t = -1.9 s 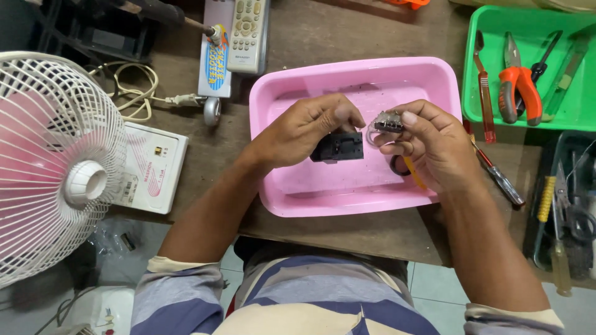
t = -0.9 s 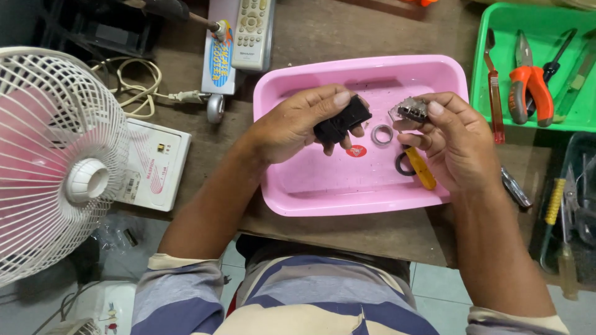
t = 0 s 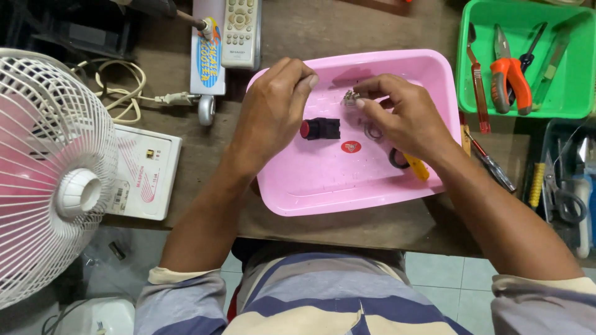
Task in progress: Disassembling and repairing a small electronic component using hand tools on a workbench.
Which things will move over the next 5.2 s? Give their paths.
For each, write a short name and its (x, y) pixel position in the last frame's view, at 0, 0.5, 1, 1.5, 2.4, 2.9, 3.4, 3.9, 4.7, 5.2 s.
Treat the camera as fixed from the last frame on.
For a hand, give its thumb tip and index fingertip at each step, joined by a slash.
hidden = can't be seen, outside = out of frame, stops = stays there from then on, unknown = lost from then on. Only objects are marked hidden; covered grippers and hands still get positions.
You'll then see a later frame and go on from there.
clear switch contact block with metal terminals: (352, 98) (353, 99) (354, 100) (355, 100) (353, 85) (358, 89) (358, 96) (356, 100) (358, 99) (367, 108)
yellow-handled screwdriver: (411, 158) (411, 158) (411, 158) (411, 158) (411, 158) (402, 137) (402, 139) (408, 136) (409, 134) (412, 129)
left hand: (310, 77)/(307, 87) (311, 44)/(371, 63) (379, 38)/(415, 20) (328, 96)/(341, 104) (340, 73)/(343, 80) (347, 74)/(350, 89) (346, 78)/(359, 84) (344, 81)/(363, 86) (347, 80)/(362, 84) (360, 106)/(364, 94)
right hand: (361, 101)/(354, 93) (363, 126)/(367, 81) (429, 51)/outside (414, 92)/(417, 86) (413, 144)/(425, 138) (405, 149)/(423, 155) (403, 149)/(422, 156) (406, 148)/(424, 152) (407, 144)/(430, 150) (411, 126)/(422, 120)

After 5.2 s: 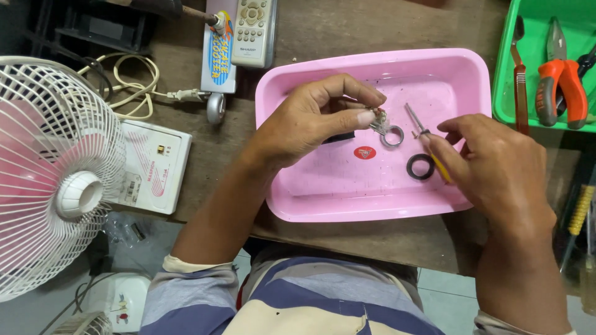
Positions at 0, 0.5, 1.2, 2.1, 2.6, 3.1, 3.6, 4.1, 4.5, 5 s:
black push-button switch housing with red cap: (338, 136) (339, 141) (340, 151) (351, 163) (353, 162) (349, 156) (350, 159) (353, 162) (353, 165) (356, 171)
clear switch contact block with metal terminals: (378, 120) (393, 134) (418, 114) (411, 117) (401, 126) (382, 153) (376, 158) stops
yellow-handled screwdriver: (429, 143) (451, 138) stops
left hand: (370, 118)/(376, 104) (392, 149)/(396, 116) (337, 170)/(358, 137) (348, 182)/(370, 133) (352, 180)/(368, 128) (356, 177)/(366, 114) (360, 182)/(370, 116) (362, 190)/(368, 132) (363, 191)/(371, 150) (362, 196)/(371, 153)
right hand: (431, 138)/(444, 130) (395, 150)/(401, 130) (414, 132)/(432, 109) (410, 133)/(426, 112) (402, 141)/(416, 118) (389, 171)/(395, 141) (383, 175)/(386, 145) (391, 167)/(384, 145) (389, 165)/(384, 148) (392, 167)/(381, 152)

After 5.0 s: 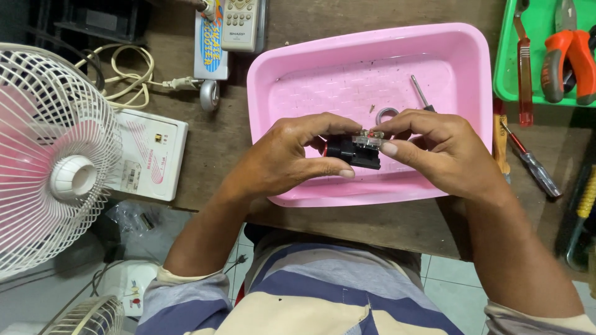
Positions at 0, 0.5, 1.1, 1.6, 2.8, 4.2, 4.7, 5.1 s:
black push-button switch housing with red cap: (346, 152) (349, 157) (348, 157) (348, 158) (341, 154) hidden (335, 127) (335, 127)
clear switch contact block with metal terminals: (370, 140) (373, 141) (373, 144) (386, 146) (366, 153) (376, 96) (370, 87) (358, 91)
yellow-handled screwdriver: (428, 108) (428, 108) (428, 108) (428, 108) (428, 108) (428, 108) (434, 114) (444, 87)
left hand: (351, 175)/(361, 132) (350, 181)/(360, 133) (351, 182)/(354, 128) (355, 183)/(354, 129) (351, 175)/(352, 125) (377, 115)/(385, 75) (368, 100)/(380, 66) (354, 92)/(371, 71)
right hand: (385, 147)/(375, 133) (393, 139)/(379, 135) (393, 156)/(379, 134) (398, 164)/(382, 133) (378, 171)/(371, 138) (449, 99)/(454, 79) (434, 125)/(456, 131) (460, 125)/(455, 113)

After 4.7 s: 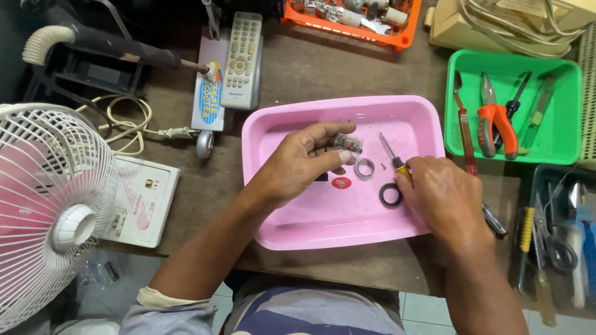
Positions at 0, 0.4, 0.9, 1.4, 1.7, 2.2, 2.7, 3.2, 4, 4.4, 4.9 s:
clear switch contact block with metal terminals: (348, 144) (338, 147) (338, 152) (338, 154) (337, 154) (334, 153) (344, 162) stops
yellow-handled screwdriver: (401, 168) (414, 163) (396, 172) (394, 174) (398, 181) (393, 171) (398, 180) (394, 179) (396, 186) (399, 187) (391, 179)
left hand: (347, 155)/(355, 128) (335, 148)/(348, 131) (337, 152)/(344, 147) (338, 155)/(346, 152) (337, 161)/(350, 154) (336, 157)/(345, 151) (350, 169)/(354, 164) stops
right hand: (400, 174)/(418, 179) (421, 176)/(416, 166) (405, 186)/(394, 170) (404, 188)/(389, 176) (408, 184)/(388, 185) (393, 187)/(389, 171) (400, 193)/(389, 183) (398, 191)/(395, 180) (398, 200)/(390, 179) (399, 206)/(392, 182) (389, 186)/(393, 177)

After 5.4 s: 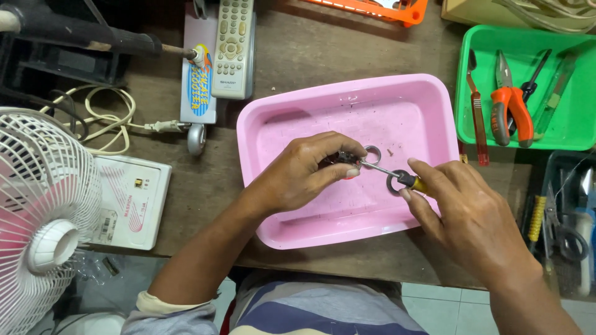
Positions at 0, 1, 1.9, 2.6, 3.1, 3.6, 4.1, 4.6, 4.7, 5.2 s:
clear switch contact block with metal terminals: (346, 159) (343, 167) (345, 167) (349, 172) (351, 172) (351, 174) (343, 162) (351, 171) (350, 168) (348, 164)
yellow-handled screwdriver: (413, 182) (413, 183) (427, 195) (392, 181) (403, 171) (397, 184) (400, 201) (418, 175) (426, 170) (438, 150)
tiny red wire scrap: hidden hidden hidden hidden hidden hidden (371, 181) (382, 168) (390, 165) (390, 151)
left hand: (355, 171)/(364, 158) (354, 187)/(357, 168) (356, 187)/(359, 168) (356, 189)/(362, 168) (355, 185)/(366, 165) (358, 191)/(367, 169) (349, 175)/(354, 157) (357, 182)/(364, 165) (356, 182)/(363, 163) (355, 182)/(361, 161)
right hand: (407, 196)/(411, 165) (409, 194)/(422, 175) (399, 178)/(407, 174) (372, 176)/(371, 170) (375, 171)/(375, 176) (374, 175)/(373, 174) (375, 185)/(376, 183) (386, 175)/(389, 170) (395, 170)/(397, 166) (415, 149)/(416, 150)

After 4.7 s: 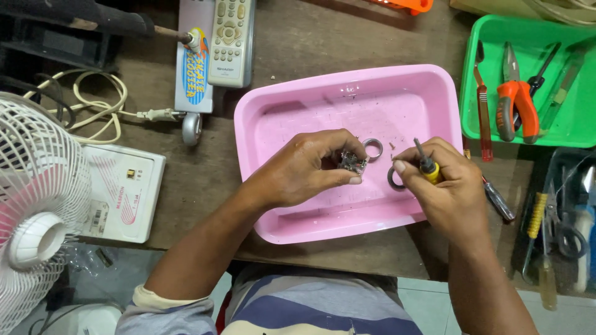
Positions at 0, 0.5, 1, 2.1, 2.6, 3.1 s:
yellow-handled screwdriver: (428, 166) (441, 145) (417, 153) (397, 173) (435, 141) (411, 170)
tiny red wire scrap: (392, 159) (392, 144) (392, 129) stops
right hand: (397, 165)/(399, 161) (417, 143)/(418, 144) (391, 154)/(394, 150) (372, 170)/(376, 170) (412, 145)/(411, 138) (385, 174)/(387, 167)

